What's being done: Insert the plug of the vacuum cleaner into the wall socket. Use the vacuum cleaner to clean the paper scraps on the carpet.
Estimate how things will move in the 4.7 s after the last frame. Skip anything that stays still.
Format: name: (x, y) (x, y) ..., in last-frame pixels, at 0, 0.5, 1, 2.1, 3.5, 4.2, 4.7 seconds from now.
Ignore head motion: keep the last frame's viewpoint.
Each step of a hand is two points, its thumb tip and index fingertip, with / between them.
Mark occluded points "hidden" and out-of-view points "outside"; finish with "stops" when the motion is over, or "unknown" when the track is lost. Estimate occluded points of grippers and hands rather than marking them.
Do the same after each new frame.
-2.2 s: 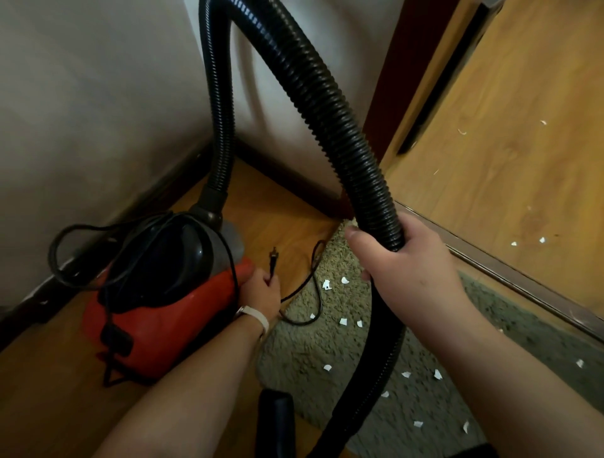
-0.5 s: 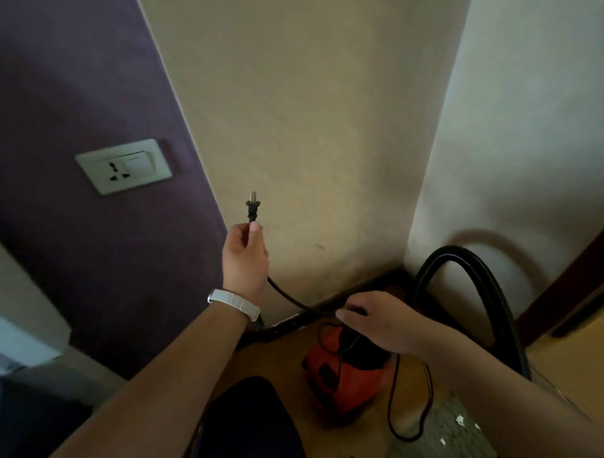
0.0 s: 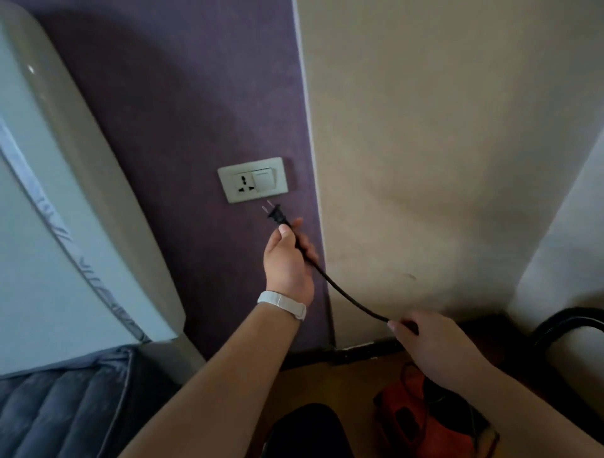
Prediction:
black power plug with cord: (277, 214) (233, 199) (241, 189) (240, 192) (243, 190) hidden hidden
left hand: (284, 226)/(303, 223) (250, 207)/(246, 218) (245, 199)/(257, 204) (247, 197)/(244, 218) (257, 211)/(245, 221) (421, 367)/(419, 347) outside
right hand: (389, 318)/(402, 340) (335, 309)/(352, 323) (334, 286)/(346, 301) (337, 269)/(350, 285) (332, 288)/(339, 298) (454, 383)/(454, 360) outside

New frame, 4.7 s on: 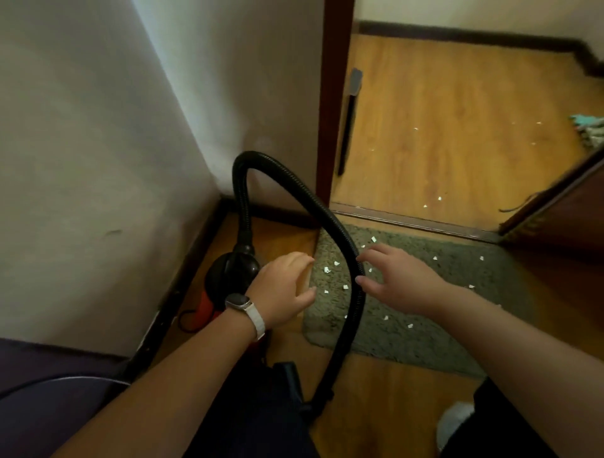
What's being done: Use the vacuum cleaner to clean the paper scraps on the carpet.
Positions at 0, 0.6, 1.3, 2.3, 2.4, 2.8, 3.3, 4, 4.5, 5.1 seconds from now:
black vacuum hose with floor nozzle: (342, 241) (347, 244) (390, 277) (464, 305) (471, 301) (454, 286) (448, 276) (440, 341) (450, 348) (444, 343)
left hand: (316, 286)/(313, 256) (355, 281)/(372, 266) (392, 287)/(380, 272) (445, 322)/(427, 305) (443, 308)/(437, 296) (432, 294)/(426, 289) (441, 308)/(433, 297) (423, 251)/(410, 243) (405, 227)/(389, 229) (397, 250)/(380, 236)
right hand: (353, 276)/(354, 258) (406, 292)/(403, 281) (404, 303)/(399, 289) (485, 311)/(488, 303) (489, 312)/(487, 303) (473, 298)/(473, 286) (453, 261)/(451, 237) (456, 275)/(455, 266) (471, 282)/(468, 271) (455, 291)/(457, 284)

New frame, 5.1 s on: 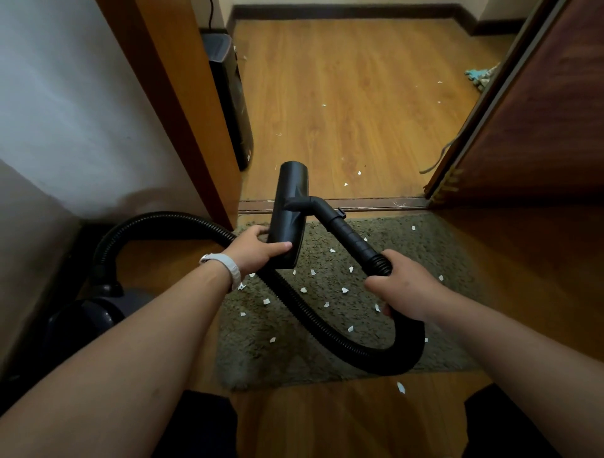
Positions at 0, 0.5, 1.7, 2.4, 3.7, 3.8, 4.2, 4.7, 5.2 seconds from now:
black vacuum hose with floor nozzle: (368, 359) (341, 356) (217, 425) (278, 404) (401, 316) (398, 318) (362, 307) (340, 313) (331, 322)
red and black vacuum cleaner body: (85, 326) (85, 326) (100, 378) (93, 350) stops
left hand: (292, 244)/(274, 231) (240, 232)/(219, 208) (78, 438)/(40, 370) (43, 358)/(36, 333) (341, 315)/(327, 305) (342, 318)/(327, 308) (320, 302)/(289, 285) (295, 302)/(275, 285) (291, 313)/(271, 291)
right hand: (367, 282)/(369, 272) (341, 275)/(344, 262) (182, 326)/(179, 314) (258, 290)/(257, 276) (429, 242)/(434, 234) (424, 248)/(429, 240) (393, 247)/(400, 240) (382, 252)/(389, 247) (367, 258)/(376, 253)

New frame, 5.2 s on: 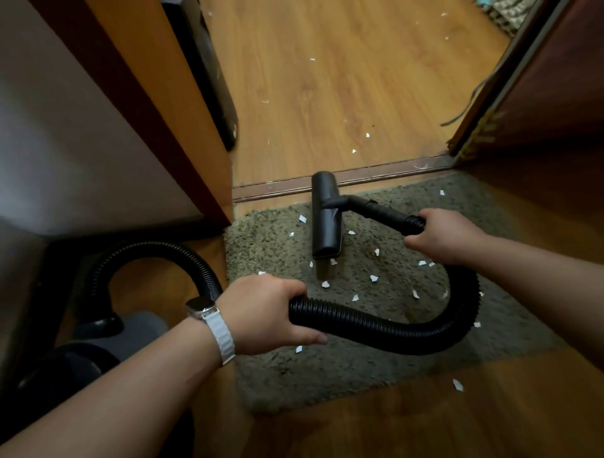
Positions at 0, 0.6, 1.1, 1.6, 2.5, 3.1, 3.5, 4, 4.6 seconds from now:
black vacuum hose with floor nozzle: (377, 332) (347, 335) (356, 332) (356, 337) (358, 335) (345, 351) (342, 352) (351, 344) (351, 364)
left hand: (330, 337)/(296, 306) (299, 353)/(264, 329) (308, 348)/(274, 322) (313, 354)/(278, 324) (299, 355)/(249, 345) (291, 374)/(240, 360) (284, 379)/(234, 363) (292, 376)/(242, 359) (286, 389)/(239, 368)
right hand: (406, 241)/(415, 233) (366, 240)/(376, 234) (383, 241)/(392, 237) (366, 249)/(374, 242) (381, 256)/(384, 249) (354, 260)/(359, 252) (348, 265)/(345, 248) (368, 252)/(367, 239) (355, 273)/(351, 259)

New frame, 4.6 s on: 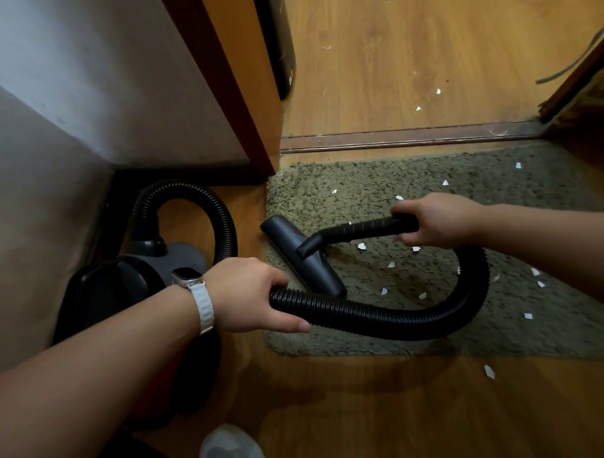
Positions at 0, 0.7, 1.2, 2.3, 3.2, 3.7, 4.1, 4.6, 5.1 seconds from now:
black vacuum hose with floor nozzle: (377, 321) (393, 328) (381, 339) (416, 340) (420, 347) (419, 340) (412, 358) (423, 341) (450, 360)
left hand: (309, 325)/(266, 299) (324, 334)/(282, 306) (317, 339)/(280, 310) (336, 344)/(297, 318) (328, 350)/(309, 322) (329, 348)/(308, 322) (324, 354)/(306, 326) (335, 342)/(312, 313) (366, 335)/(350, 308)
right hand: (397, 236)/(396, 221) (416, 231)/(417, 216) (390, 248)/(385, 229) (448, 242)/(441, 223) (448, 245)/(439, 230) (449, 249)/(438, 236) (434, 266)/(427, 253) (458, 249)/(444, 230) (495, 259)/(496, 243)

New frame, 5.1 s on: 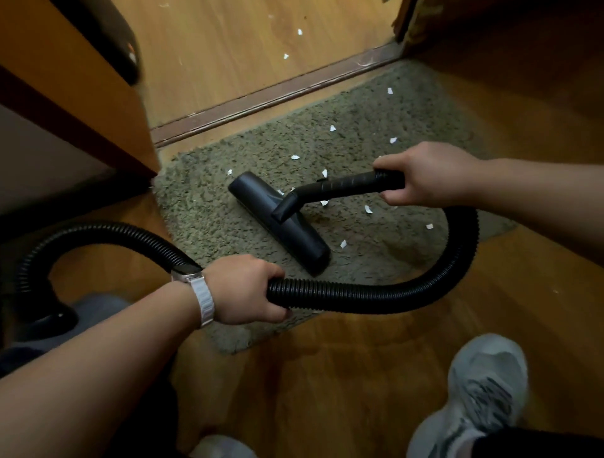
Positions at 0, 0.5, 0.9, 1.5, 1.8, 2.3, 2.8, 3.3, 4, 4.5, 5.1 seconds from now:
black vacuum hose with floor nozzle: (368, 299) (395, 338) (460, 376) (459, 365) (465, 349) (466, 351) (472, 340) (444, 312) (385, 290) (337, 279) (279, 291)
left hand: (290, 310)/(268, 291) (298, 315)/(294, 301) (347, 338)/(344, 319) (367, 331)/(369, 311) (370, 320)/(368, 302) (373, 317)/(371, 297) (376, 308)/(373, 290) (368, 280)/(356, 257) (319, 270)/(305, 248) (265, 271)/(251, 251) (201, 298)/(189, 278)
right hand: (382, 193)/(379, 178) (443, 241)/(440, 221) (551, 307)/(548, 293) (534, 299)/(533, 274) (558, 288)/(560, 256) (568, 287)/(569, 273) (582, 278)/(584, 268) (532, 248)/(538, 243) (447, 219)/(453, 214) (384, 195)/(389, 189) (308, 205)/(310, 195)

